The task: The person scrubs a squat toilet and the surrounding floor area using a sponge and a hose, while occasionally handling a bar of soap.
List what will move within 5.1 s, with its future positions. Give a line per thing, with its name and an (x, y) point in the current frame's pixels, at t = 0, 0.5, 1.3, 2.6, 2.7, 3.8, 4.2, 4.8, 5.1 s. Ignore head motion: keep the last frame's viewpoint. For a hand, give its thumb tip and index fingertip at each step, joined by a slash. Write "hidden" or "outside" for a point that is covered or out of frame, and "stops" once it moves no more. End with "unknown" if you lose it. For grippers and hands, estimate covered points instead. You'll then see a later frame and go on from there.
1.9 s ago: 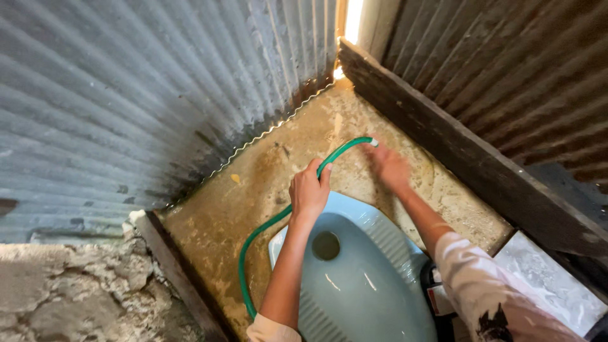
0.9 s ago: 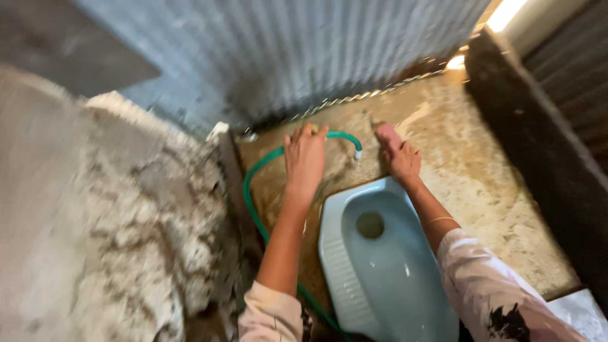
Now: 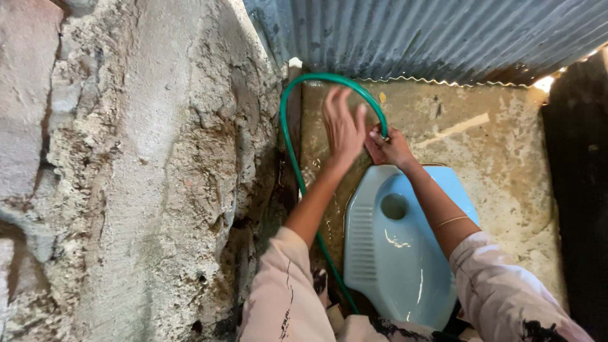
green water hose: (288, 90) (264, 85) (259, 78) (338, 109) (355, 112) (365, 110) (351, 106) (333, 112) (327, 117)
pink scrub brush: (377, 139) (365, 135) (329, 144) (466, 180) (460, 192) (435, 224) (406, 221) (377, 213) (381, 176)
left hand: (366, 110)/(353, 92) (352, 114)/(346, 108) (324, 107)/(321, 103) (438, 171)/(432, 168) (452, 175)/(445, 172) (444, 182)/(438, 177) (415, 181)/(411, 174) (392, 184)/(386, 178) (387, 183)/(382, 176)
right hand: (371, 137)/(375, 134) (366, 147)/(373, 129) (331, 154)/(326, 144) (453, 192)/(466, 180) (449, 204)/(460, 189) (434, 234)/(428, 217) (401, 232)/(404, 215) (372, 231)/(382, 212) (382, 189)/(388, 173)

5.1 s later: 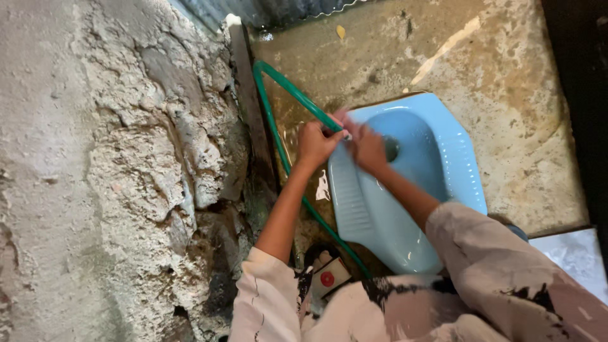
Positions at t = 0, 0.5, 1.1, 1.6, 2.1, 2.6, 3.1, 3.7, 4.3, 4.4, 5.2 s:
green water hose: (258, 78) (259, 76) (261, 69) (262, 66) (270, 68) (298, 76) (312, 81) (311, 98) (296, 68) (287, 65) (279, 65)
pink scrub brush: (347, 124) (353, 148) (371, 133) (366, 134) (364, 175) (408, 148) (401, 167) (367, 140) (362, 131) (354, 157) (364, 152)
left hand: (344, 133)/(338, 128) (354, 133)/(347, 128) (355, 128)/(348, 125) (356, 121)/(351, 117) (373, 123)/(367, 118) (400, 144)/(395, 137) (405, 158)/(401, 149) (381, 174)/(382, 164) (371, 138)/(368, 130) (371, 133)/(367, 127) (364, 122)/(361, 117)
right hand: (351, 138)/(353, 119) (351, 156)/(352, 140) (371, 126)/(370, 133) (369, 125)/(367, 133) (373, 168)/(366, 161) (413, 163)/(400, 146) (396, 173)/(395, 165) (359, 172)/(358, 164) (353, 154)/(355, 143) (353, 159)/(353, 144) (371, 137)/(366, 145)

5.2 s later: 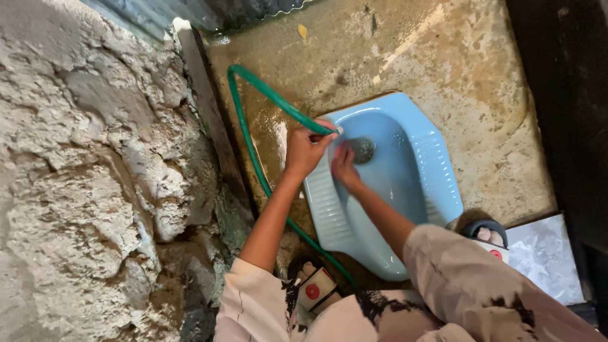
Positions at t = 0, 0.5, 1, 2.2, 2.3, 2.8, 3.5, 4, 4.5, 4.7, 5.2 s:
green water hose: (233, 81) (224, 83) (250, 87) (264, 81) (266, 84) (291, 97) (293, 104) (285, 107) (258, 104) (242, 108) (210, 97)
pink scrub brush: (340, 158) (335, 163) (370, 130) (383, 175) (396, 150) (403, 179) (381, 188) (343, 210) (298, 200) (305, 152) (360, 78)
left hand: (335, 135)/(332, 130) (340, 131)/(336, 125) (359, 139)/(357, 131) (373, 146)/(370, 138) (381, 144)/(378, 136) (413, 165)/(411, 158) (372, 195)/(375, 186) (333, 192)/(335, 182) (285, 161)/(285, 153) (286, 152)/(284, 143) (284, 124)/(281, 118)
right hand: (346, 142)/(341, 149) (337, 166)/(339, 154) (380, 138)/(365, 129) (387, 180)/(374, 165) (399, 163)/(385, 147) (409, 187)/(407, 176) (378, 205)/(378, 189) (347, 230)/(347, 211) (309, 212)/(299, 199) (308, 165)/(304, 150) (355, 97)/(359, 89)

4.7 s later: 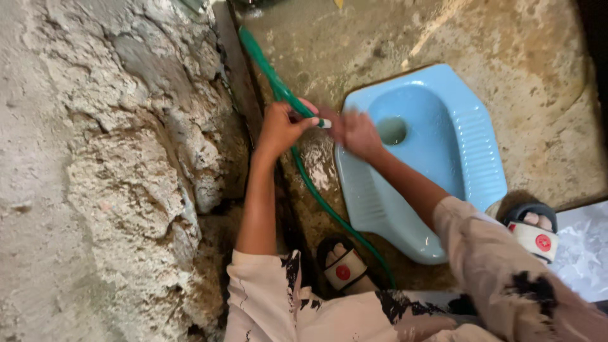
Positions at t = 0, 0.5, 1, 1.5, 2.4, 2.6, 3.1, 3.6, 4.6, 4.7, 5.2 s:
green water hose: (271, 76) (238, 65) (320, 22) (529, 54) (542, 141) (556, 141) (558, 57) outside outside outside (294, 19)
pink scrub brush: (333, 123) (395, 42) (423, 59) stops
blue soap packet: (563, 283) (563, 283) (563, 283) (563, 283) (563, 283) (600, 282) (593, 202) outside outside outside outside
left hand: (315, 121)/(314, 113) (313, 93)/(310, 86) (438, 90)/(438, 83) outside (590, 228)/(588, 220) (602, 231)/(600, 224) (581, 156)/(585, 150) (564, 32)/(569, 27) outside outside (374, 20)/(365, 13)
right hand: (336, 138)/(333, 122) (388, 64)/(393, 54) (441, 114)/(443, 102) (572, 177)/(578, 162) (605, 281)/outside (599, 293)/outside (587, 213)/outside outside outside outside outside

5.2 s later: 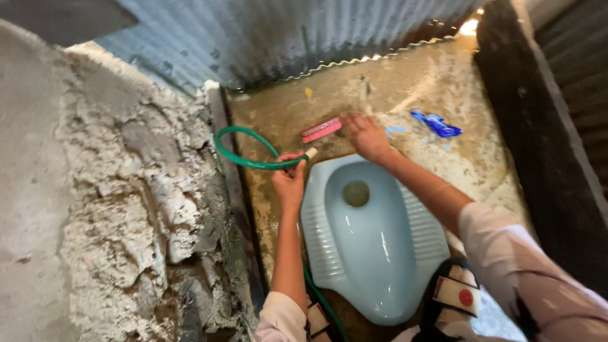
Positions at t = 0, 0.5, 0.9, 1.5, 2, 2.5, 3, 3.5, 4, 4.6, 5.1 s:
green water hose: (237, 159) (272, 132) (279, 103) (275, 103) (285, 83) (280, 81) (280, 84) (279, 85) (273, 89) (247, 112) (220, 138)
pink scrub brush: (321, 129) (372, 123) (395, 103) (410, 100) (412, 96) (473, 59) (471, 59) (474, 64) (370, 98) (374, 79) (305, 95)
left hand: (304, 162)/(296, 157) (331, 158)/(320, 148) (352, 147)/(342, 138) (356, 137)/(348, 132) (377, 120)/(368, 117) (382, 99)/(369, 101) (377, 98)/(366, 100) (376, 104)/(366, 104) (356, 106)/(346, 101) (302, 115)/(295, 111) (265, 122)/(259, 117)
right hand: (353, 136)/(348, 117) (376, 139)/(381, 126) (394, 116)/(396, 109) (402, 110)/(404, 106) (408, 108)/(416, 98) (460, 65)/(479, 48) (454, 66)/(464, 54) (452, 71)/(469, 63) (390, 95)/(393, 82) (355, 97)/(358, 87) (311, 106)/(309, 92)

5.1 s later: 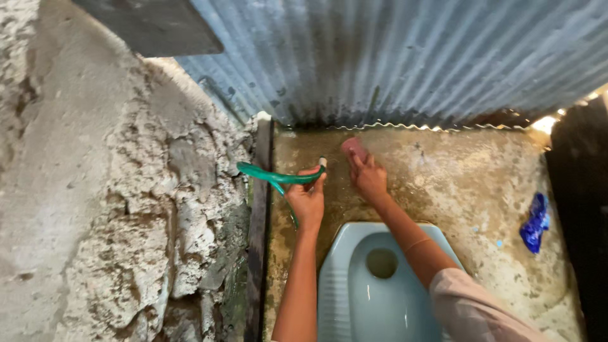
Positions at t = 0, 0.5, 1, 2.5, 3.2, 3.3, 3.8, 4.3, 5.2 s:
green water hose: (273, 179) (250, 183) (254, 180) (347, 162) (382, 171) (383, 171) (396, 179) (388, 169) (330, 185)
pink scrub brush: (354, 151) (320, 154) (310, 154) (470, 214) (492, 263) (531, 269) (536, 286) (503, 252) (356, 220)
left hand: (322, 175)/(317, 169) (295, 180)/(289, 177) (304, 184)/(299, 180) (452, 219)/(447, 211) (485, 249)/(482, 240) (487, 250)/(484, 241) (502, 259)/(499, 250) (470, 235)/(462, 220) (350, 215)/(350, 202)
right hand: (362, 166)/(363, 152) (319, 171)/(316, 159) (319, 173)/(324, 160) (462, 226)/(476, 212) (489, 279)/(502, 264) (506, 280)/(525, 269) (510, 291)/(531, 286) (489, 266)/(504, 255) (356, 234)/(361, 217)

